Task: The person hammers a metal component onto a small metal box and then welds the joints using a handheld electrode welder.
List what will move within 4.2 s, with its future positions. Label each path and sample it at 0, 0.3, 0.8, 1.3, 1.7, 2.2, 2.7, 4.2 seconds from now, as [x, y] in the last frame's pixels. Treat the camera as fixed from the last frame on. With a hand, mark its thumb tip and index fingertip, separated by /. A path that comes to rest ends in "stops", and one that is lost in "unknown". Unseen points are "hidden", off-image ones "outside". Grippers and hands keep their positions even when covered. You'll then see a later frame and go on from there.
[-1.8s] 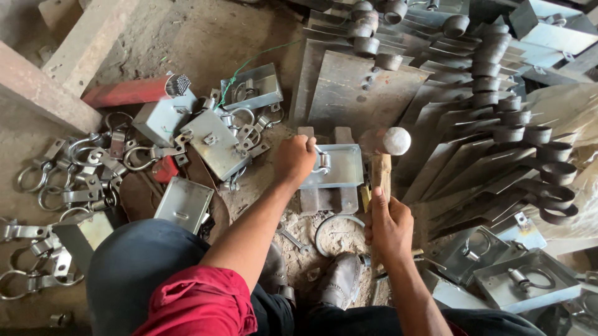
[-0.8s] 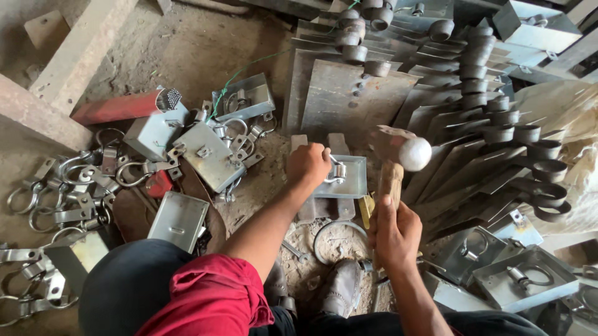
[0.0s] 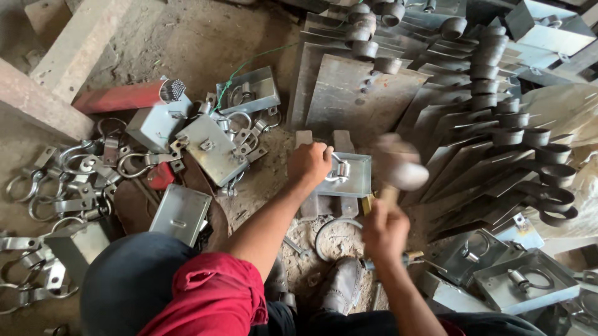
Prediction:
wooden-handled hammer: [391, 189] [373, 173] [358, 177] [361, 185] [452, 188] [375, 168] [366, 171] [341, 179]
left hand: [332, 147]/[323, 156] [330, 147]/[321, 156] [330, 147]/[322, 156] [321, 160]/[305, 136] [312, 162]/[305, 138] [304, 161]/[305, 141] stops
right hand: [377, 197]/[368, 215] [371, 199]/[366, 221] [357, 191]/[359, 218] [360, 198]/[357, 222] [425, 194]/[399, 213] [364, 193]/[363, 212] [361, 191]/[364, 211] [338, 198]/[353, 210]

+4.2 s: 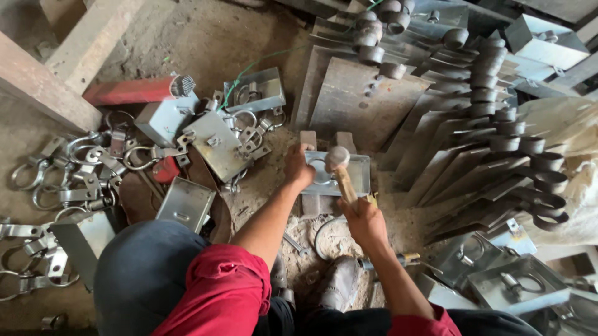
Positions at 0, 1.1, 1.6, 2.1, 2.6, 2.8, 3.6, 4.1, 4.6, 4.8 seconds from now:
small metal box with ring clamp: [335, 175] [333, 176] [332, 177] [341, 171] [338, 170] [329, 168] [336, 169] [329, 176] [322, 163] [310, 157]
wooden-handled hammer: [344, 182] [347, 186] [357, 181] [335, 252] [312, 259] [311, 260] [318, 262] [316, 264] [318, 259] [322, 245]
left hand: [307, 165]/[311, 148] [307, 168]/[309, 151] [313, 167]/[307, 146] [318, 175]/[320, 167] [348, 170]/[359, 153] [358, 171]/[364, 154] [320, 172]/[316, 160] [295, 181]/[304, 175] [321, 134]/[306, 144] [305, 124]/[295, 135]
right hand: [340, 200]/[353, 213] [340, 201]/[355, 214] [350, 203]/[355, 225] [344, 267]/[359, 263] [305, 258]/[317, 256] [301, 258]/[318, 259] [310, 259]/[327, 258] [306, 262]/[329, 256] [308, 259]/[332, 262] [330, 263]/[343, 253]

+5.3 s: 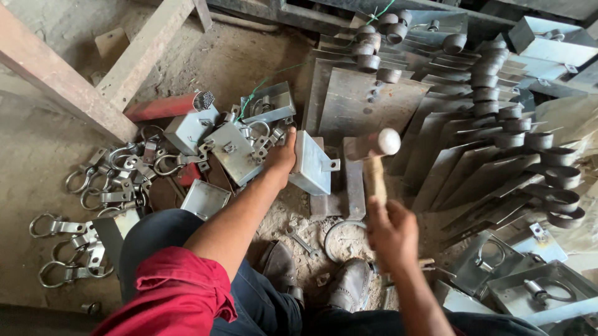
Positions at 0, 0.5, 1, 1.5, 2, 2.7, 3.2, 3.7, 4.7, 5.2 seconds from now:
wooden-handled hammer: [375, 171] [368, 170] [357, 172] [351, 178] [343, 235] [320, 286] [340, 283] stops
yellow and black electrode holder: [404, 266] [404, 266] [404, 266] [404, 266] [404, 266] [404, 266] [396, 276] [397, 265] [416, 165] [370, 184]
left hand: [293, 128]/[289, 153] [292, 127]/[290, 155] [291, 126]/[290, 154] [295, 126]/[293, 155] [298, 129]/[293, 155] [306, 137]/[293, 155] [296, 136]/[293, 148] [296, 129]/[284, 144] [308, 137]/[303, 160] [304, 140]/[302, 157]
right hand: [373, 200]/[369, 205] [364, 196]/[362, 209] [360, 197]/[362, 217] [353, 197]/[360, 216] [348, 250]/[360, 246] [316, 295]/[328, 287] [355, 262]/[368, 261] [361, 253]/[382, 259] [403, 185]/[415, 189] [355, 201]/[368, 193]

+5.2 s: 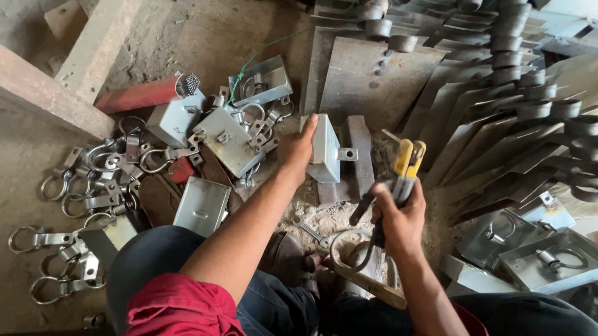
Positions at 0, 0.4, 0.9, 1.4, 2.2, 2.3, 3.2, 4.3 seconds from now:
yellow and black electrode holder: [402, 177] [384, 154] [378, 141] [383, 139] [396, 134] [398, 133] [409, 135] [424, 136]
left hand: [314, 117]/[312, 135] [309, 117]/[310, 137] [314, 116]/[312, 136] [313, 118]/[313, 141] [313, 119]/[314, 142] [312, 120]/[312, 143] [312, 120]/[311, 141] [323, 122]/[317, 148]
right hand: [375, 186]/[387, 176] [354, 202]/[368, 196] [345, 205]/[358, 200] [347, 206]/[358, 201] [346, 208]/[357, 204] [346, 207]/[358, 202] [354, 203]/[364, 201] [351, 212]/[358, 211]

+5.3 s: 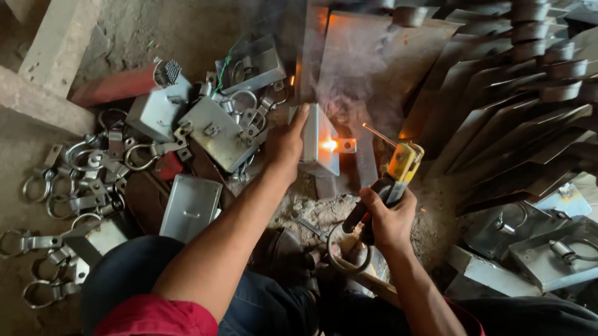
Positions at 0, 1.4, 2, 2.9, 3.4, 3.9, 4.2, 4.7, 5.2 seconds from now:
small metal box with ring clamp: [317, 141] [326, 129] [316, 142] [312, 152] [313, 166] [306, 166] [305, 167] [307, 167] [310, 170]
yellow and black electrode holder: [393, 180] [373, 180] [401, 178] [411, 185] [379, 193] [348, 197] stops
left hand: [304, 106]/[308, 128] [313, 98]/[317, 122] [303, 110]/[289, 132] [296, 131]/[289, 133] [281, 144]/[288, 155] [274, 146]/[286, 160] [273, 145]/[285, 159] [276, 147]/[291, 155] [279, 148]/[293, 160]
right hand: [364, 188]/[373, 193] [349, 201]/[354, 199] [369, 182]/[384, 182] [392, 179]/[401, 181] [358, 200]/[366, 195] [327, 208]/[334, 209] [324, 208]/[330, 208] [324, 210]/[327, 206] [328, 210]/[331, 209]

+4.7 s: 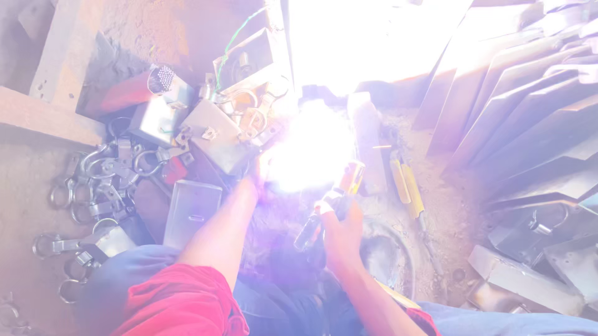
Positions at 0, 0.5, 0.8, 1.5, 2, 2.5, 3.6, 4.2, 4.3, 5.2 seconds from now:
small metal box with ring clamp: [310, 163] [313, 166] [312, 167] [313, 169] [315, 167] [316, 171] [329, 146] [328, 144] stops
yellow and black electrode holder: [342, 192] [345, 193] [360, 193] [346, 198] [348, 196] [366, 196] [368, 171] [361, 170] stops
left hand: [276, 144]/[293, 152] [280, 145]/[295, 157] [280, 147]/[297, 160] [280, 148]/[294, 160] [283, 147]/[294, 159] [284, 149]/[301, 160] [296, 129]/[303, 139] [293, 124]/[300, 141] [293, 123]/[301, 141] [296, 125]/[311, 131]
right hand: [319, 207]/[323, 203] [324, 207]/[328, 206] [335, 205]/[345, 202] [324, 211]/[331, 210] [328, 212]/[333, 203] [344, 207]/[354, 205] [346, 179]/[358, 174] [340, 180]/[352, 176] [341, 180]/[353, 176] [340, 179]/[354, 170]

